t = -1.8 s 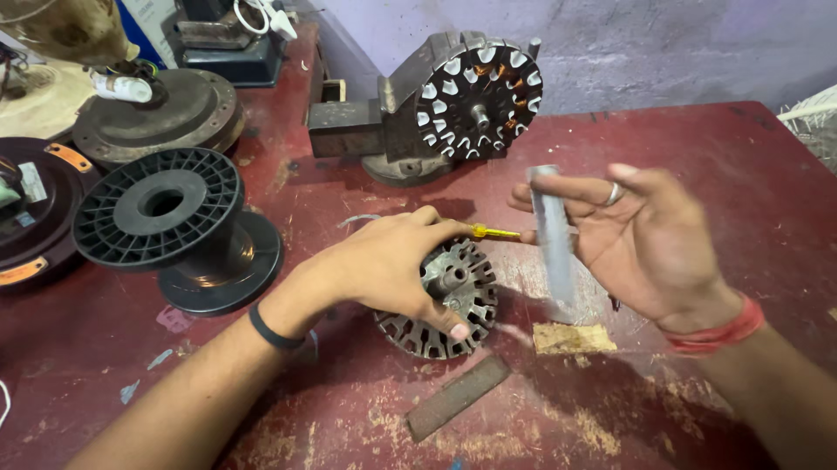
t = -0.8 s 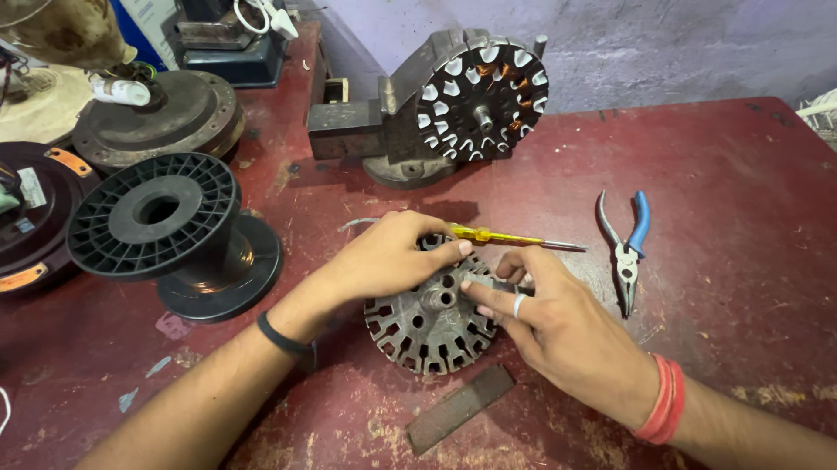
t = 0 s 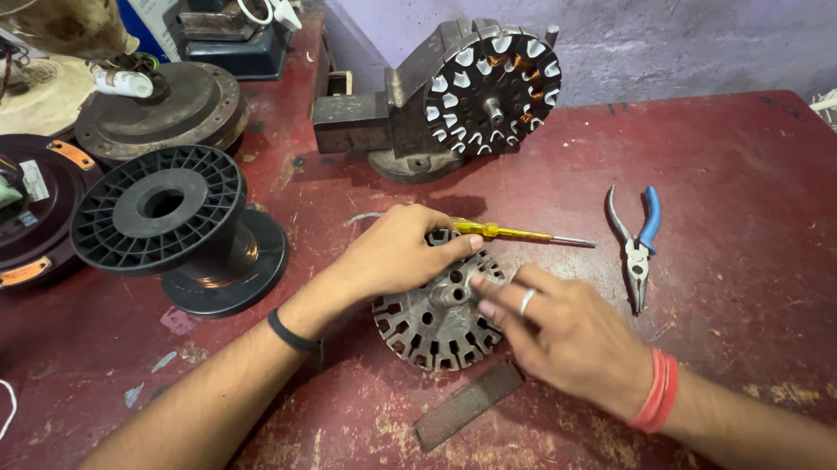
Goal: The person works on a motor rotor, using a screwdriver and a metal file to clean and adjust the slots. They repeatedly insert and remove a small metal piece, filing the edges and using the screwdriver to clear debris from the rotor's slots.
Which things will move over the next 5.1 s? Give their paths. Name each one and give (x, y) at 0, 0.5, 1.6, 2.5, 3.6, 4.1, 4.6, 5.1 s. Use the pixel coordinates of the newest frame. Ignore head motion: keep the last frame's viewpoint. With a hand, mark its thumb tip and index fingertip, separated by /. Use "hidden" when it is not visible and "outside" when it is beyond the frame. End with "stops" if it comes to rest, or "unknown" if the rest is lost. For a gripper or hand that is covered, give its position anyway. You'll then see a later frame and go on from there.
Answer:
flat steel file blade with bright tip: (513, 313) (518, 306) (512, 301) (500, 295) (514, 305) (515, 297) (519, 299) (515, 315)
left hand: (477, 244)/(464, 235) (475, 242)/(469, 237) (466, 233)/(461, 235) (462, 222)/(463, 225) stops
right hand: (487, 310)/(468, 277) (496, 305)/(477, 278) (500, 331)/(479, 278) (491, 320)/(466, 269) (490, 310)/(465, 277) (485, 303)/(459, 261) (489, 301)/(466, 257) (495, 313)/(474, 277)

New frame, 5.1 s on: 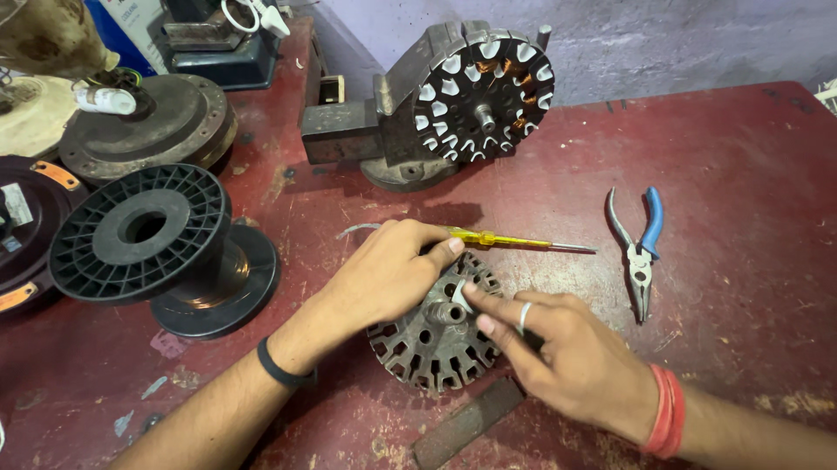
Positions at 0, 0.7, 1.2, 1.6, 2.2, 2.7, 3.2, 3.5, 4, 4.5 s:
bare slotted metal rotor: (435, 321) (437, 323) (435, 324) (435, 324) (440, 322) (439, 320) (442, 318) (443, 312) (447, 297) (447, 297)
flat steel file blade with bright tip: (515, 330) (515, 333) (515, 336) (520, 325) (571, 266) (574, 273) (585, 286) (591, 283) (589, 283) (544, 286)
left hand: (457, 242)/(456, 244) (458, 243)/(459, 243) (457, 244)/(456, 246) (460, 242)/(457, 244) (460, 244)/(458, 247) (461, 244)/(458, 242) (472, 245)/(459, 236) (527, 348)/(553, 304) (534, 365)/(599, 313) (459, 246)/(477, 205)
right hand: (494, 329)/(472, 292) (488, 328)/(468, 288) (484, 330)/(463, 290) (486, 324)/(467, 287) (541, 260)/(523, 225) (584, 223)/(536, 240) (593, 262)/(539, 255) (595, 267)/(556, 243) (599, 267)/(558, 242) (524, 286)/(521, 245)

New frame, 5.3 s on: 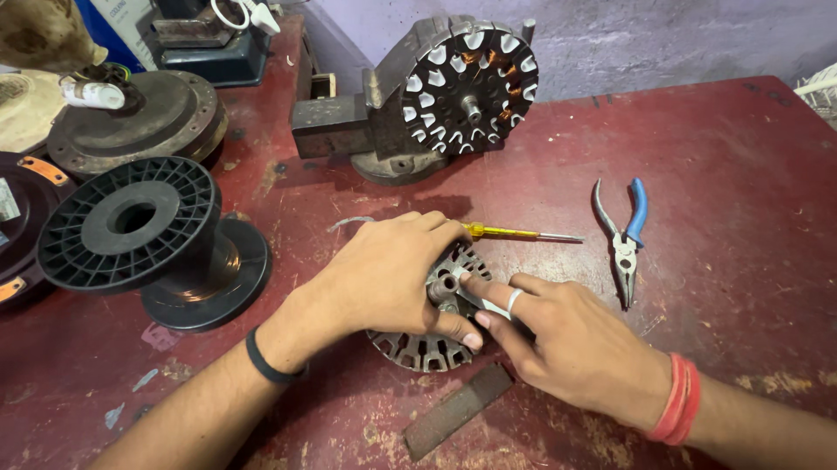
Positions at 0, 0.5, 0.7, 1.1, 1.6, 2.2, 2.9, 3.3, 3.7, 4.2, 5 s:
flat steel file blade with bright tip: (507, 317) (523, 279) (510, 271) (520, 278) (517, 278) (525, 279) (531, 276) (529, 278) (530, 277) (535, 274) (537, 321)
left hand: (475, 347)/(460, 242) (463, 356)/(464, 242) (451, 358)/(478, 238) (445, 334)/(471, 227) (461, 333)/(473, 238) (462, 334)/(478, 251) (462, 332)/(478, 252) (463, 334)/(478, 251) (459, 334)/(477, 251) (463, 335)/(479, 252) (466, 363)/(493, 274)
right hand: (487, 323)/(460, 273) (511, 286)/(487, 260) (519, 271)/(491, 252) (507, 283)/(481, 256) (503, 282)/(477, 253) (511, 275)/(483, 257) (526, 273)/(486, 255) (506, 274)/(483, 256) (507, 273)/(483, 254) (508, 289)/(489, 258) (521, 346)/(503, 319)

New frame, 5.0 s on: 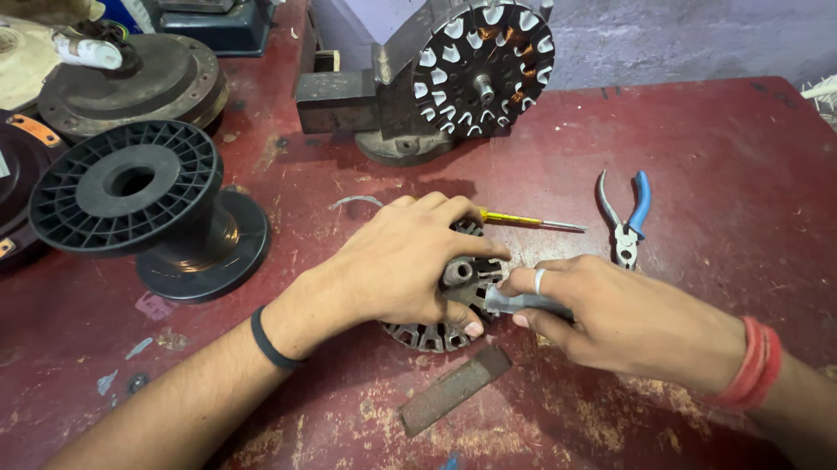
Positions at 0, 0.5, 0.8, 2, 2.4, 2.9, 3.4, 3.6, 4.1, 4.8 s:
flat steel file blade with bright tip: (540, 304) (542, 328) (539, 328) (549, 319) (551, 322) (539, 323) (537, 320) (588, 267) (561, 298) (577, 316)
left hand: (468, 342)/(500, 255) (458, 332)/(493, 271) (459, 343)/(489, 265) (466, 341)/(489, 262) (464, 343)/(491, 263) (469, 343)/(490, 256) stops
right hand: (523, 328)/(506, 301) (528, 337)/(495, 291) (524, 337)/(499, 290) (526, 326)/(506, 285) (536, 329)/(511, 283) (519, 332)/(496, 281) (521, 326)/(505, 278) (563, 266)/(551, 233) (536, 309)/(535, 279) (580, 252)/(527, 215)

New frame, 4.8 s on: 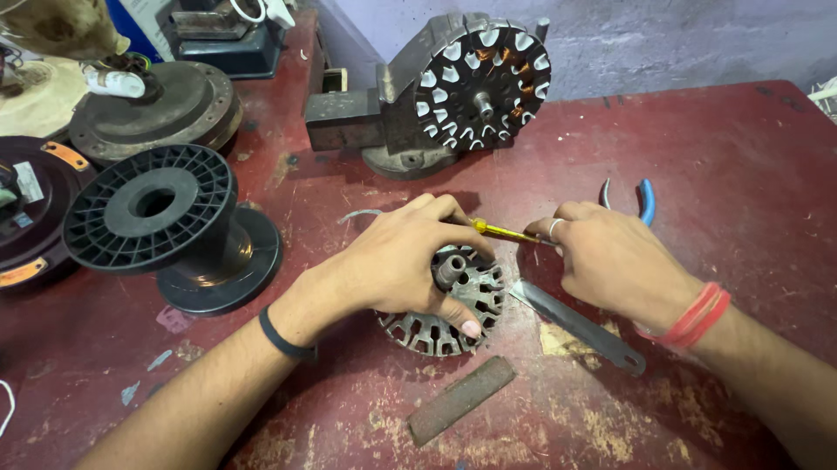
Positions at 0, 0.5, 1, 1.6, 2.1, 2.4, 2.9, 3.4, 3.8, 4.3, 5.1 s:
yellow-handled screwdriver: (504, 232) (503, 233) (552, 135) (591, 177) (580, 186) (562, 180) (549, 176) (551, 177) (547, 171) (552, 175) (552, 175)
right hand: (579, 262)/(526, 227) (578, 265)/(556, 249) (583, 221)/(581, 238) (528, 250)/(521, 248) (511, 270)/(509, 259) (509, 268)/(505, 262) stops

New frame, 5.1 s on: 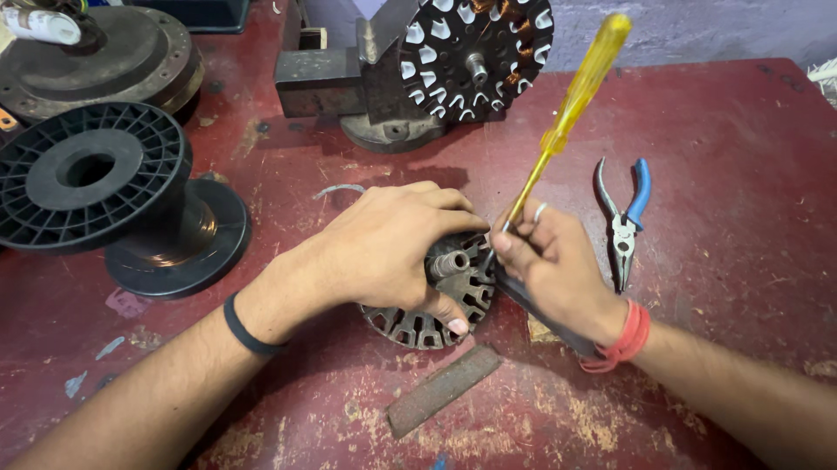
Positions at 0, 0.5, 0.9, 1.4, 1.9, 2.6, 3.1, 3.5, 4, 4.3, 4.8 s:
bare slotted metal rotor: (428, 283) (428, 284) (430, 283) (424, 280) (417, 278) (409, 282) (409, 279) (406, 287) (411, 286) (412, 284) (418, 280)
yellow-handled screwdriver: (553, 144) (561, 146) (593, 149) (631, 310) (613, 313) (597, 325) (625, 286) (602, 324) (594, 332) (595, 343) (598, 332)
left hand: (455, 337)/(474, 231) (456, 338)/(478, 225) (462, 333)/(479, 221) (417, 309)/(451, 196) (465, 233)/(465, 207) (451, 223)/(441, 231) (448, 219)/(434, 236) (449, 221)/(445, 231) (453, 220)/(440, 230) (451, 221)/(439, 232) (445, 213)/(434, 223)
right hand: (497, 240)/(496, 238) (499, 239)/(495, 238) (502, 235)/(507, 244) (510, 256)/(510, 250) (496, 263)/(506, 251) (483, 274)/(485, 257) (495, 249)/(500, 235) (478, 273)/(485, 263) (477, 268)/(489, 266) (482, 271)/(495, 268) (483, 262)/(493, 254)

